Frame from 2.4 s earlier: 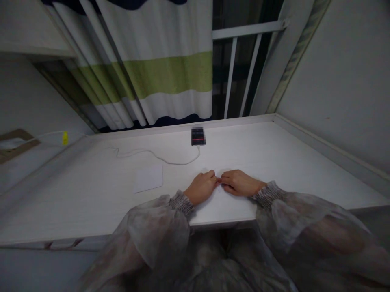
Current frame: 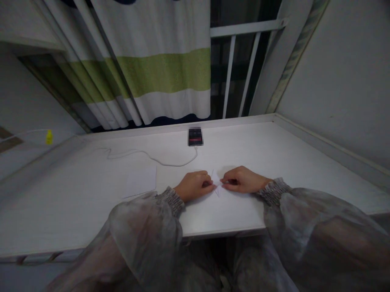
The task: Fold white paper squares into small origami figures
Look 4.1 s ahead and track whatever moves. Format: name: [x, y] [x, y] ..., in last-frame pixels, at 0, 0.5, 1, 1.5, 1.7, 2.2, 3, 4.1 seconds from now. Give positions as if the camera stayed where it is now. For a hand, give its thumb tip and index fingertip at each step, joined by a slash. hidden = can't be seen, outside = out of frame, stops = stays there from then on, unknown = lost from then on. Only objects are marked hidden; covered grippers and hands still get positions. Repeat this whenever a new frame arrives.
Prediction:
folded white origami paper: [217, 183] [214, 182] [211, 169] [210, 168] [211, 169] [209, 169] stops
left hand: [215, 188]/[212, 188] [216, 182]/[213, 179] [209, 165]/[205, 163] [209, 168]/[203, 164] [210, 168]/[203, 165] [206, 166]/[204, 164] stops
right hand: [225, 186]/[224, 187] [214, 178]/[214, 181] [212, 161]/[213, 165] [211, 164]/[215, 162] [211, 165]/[215, 163] [210, 171]/[208, 166] [211, 172]/[212, 169] [215, 175]/[209, 176]

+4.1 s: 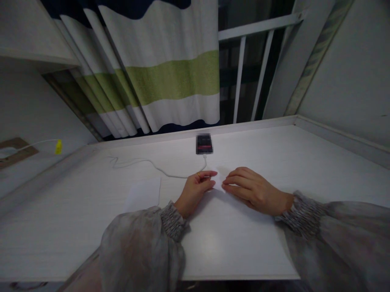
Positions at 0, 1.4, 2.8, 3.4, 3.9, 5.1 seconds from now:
folded white origami paper: [219, 182] [221, 186] [228, 182] [228, 185] [229, 185] [229, 193]
left hand: [217, 182]/[217, 173] [229, 198]/[225, 177] [227, 189]/[231, 176] [225, 183]/[225, 175] [228, 188]/[225, 180] [229, 195]/[224, 189]
right hand: [230, 191]/[221, 192] [231, 186]/[230, 192] [226, 180]/[226, 180] [224, 182]/[224, 181] [225, 180]/[226, 183] [228, 179]/[224, 181]

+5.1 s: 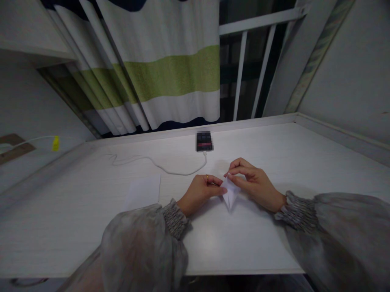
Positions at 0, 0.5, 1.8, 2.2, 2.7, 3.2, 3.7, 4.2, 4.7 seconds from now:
right hand: [229, 177]/[225, 180] [229, 177]/[224, 179] [228, 177]/[224, 180] [227, 176]/[223, 180] [231, 170]/[223, 175] [225, 177]/[225, 182] [227, 173]/[225, 182] [222, 181]/[226, 186] [227, 173]/[222, 182]

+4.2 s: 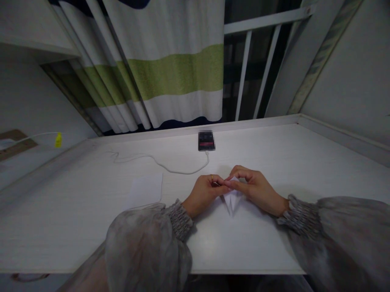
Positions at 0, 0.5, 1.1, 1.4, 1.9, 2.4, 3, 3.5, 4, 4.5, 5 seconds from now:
folded white origami paper: [232, 195] [233, 193] [233, 194] [233, 195] [234, 195] [233, 190] [234, 186] [235, 181] stops
left hand: [233, 189]/[228, 188] [235, 189]/[227, 189] [235, 189]/[225, 190] [236, 190]/[225, 190] [238, 191]/[227, 190] [233, 188]/[226, 185] [236, 188]/[226, 180] [237, 190]/[228, 174] [238, 192]/[228, 175] [239, 194]/[229, 175] [239, 195]/[228, 175]
right hand: [225, 182]/[229, 187] [230, 174]/[225, 182] [227, 178]/[227, 184] [228, 178]/[226, 185] [231, 175]/[229, 184] [226, 180]/[227, 183] [228, 176]/[230, 180] [231, 172]/[234, 178] [232, 171]/[234, 177] [235, 170]/[237, 175] [235, 170]/[237, 175]

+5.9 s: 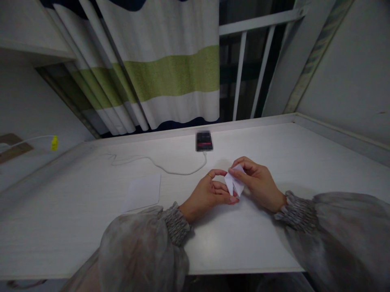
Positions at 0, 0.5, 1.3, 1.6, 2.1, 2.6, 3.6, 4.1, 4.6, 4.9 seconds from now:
folded white origami paper: [235, 181] [233, 188] [221, 177] [221, 181] [224, 180] [222, 182] [226, 192] stops
left hand: [239, 203]/[227, 176] [233, 188]/[228, 176] [223, 177]/[221, 175] [226, 180]/[223, 178] [230, 183]/[227, 177] [231, 186]/[224, 179] [233, 190]/[225, 187] [232, 192]/[226, 188] stops
right hand: [231, 170]/[232, 175] [227, 175]/[229, 181] [229, 173]/[223, 174] [227, 178]/[222, 176] [225, 177]/[228, 178] [225, 177]/[229, 181] [226, 178]/[224, 181] [227, 176]/[225, 179] [229, 172]/[233, 179] [231, 165]/[235, 175]

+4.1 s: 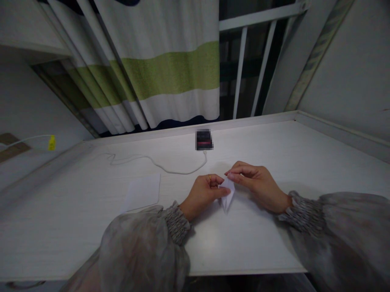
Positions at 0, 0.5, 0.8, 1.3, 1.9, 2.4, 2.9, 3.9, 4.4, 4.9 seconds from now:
folded white origami paper: [227, 193] [229, 192] [229, 191] [222, 178] [225, 178] [224, 180] [225, 186] [219, 175] [218, 173] [225, 186]
left hand: [234, 192]/[227, 187] [238, 193]/[230, 188] [236, 193]/[229, 188] [228, 179]/[214, 167] [227, 177]/[225, 179] [226, 176]/[225, 181] [224, 173]/[217, 181] [208, 164]/[208, 170] [208, 165]/[207, 170] [226, 183]/[225, 182]
right hand: [229, 175]/[226, 178] [230, 171]/[235, 179] [233, 164]/[237, 174] [225, 178]/[228, 170] [226, 174]/[228, 176] [226, 177]/[232, 182] [221, 185]/[227, 192] [224, 179]/[232, 186] [228, 175]/[235, 183] [232, 187]/[240, 193]

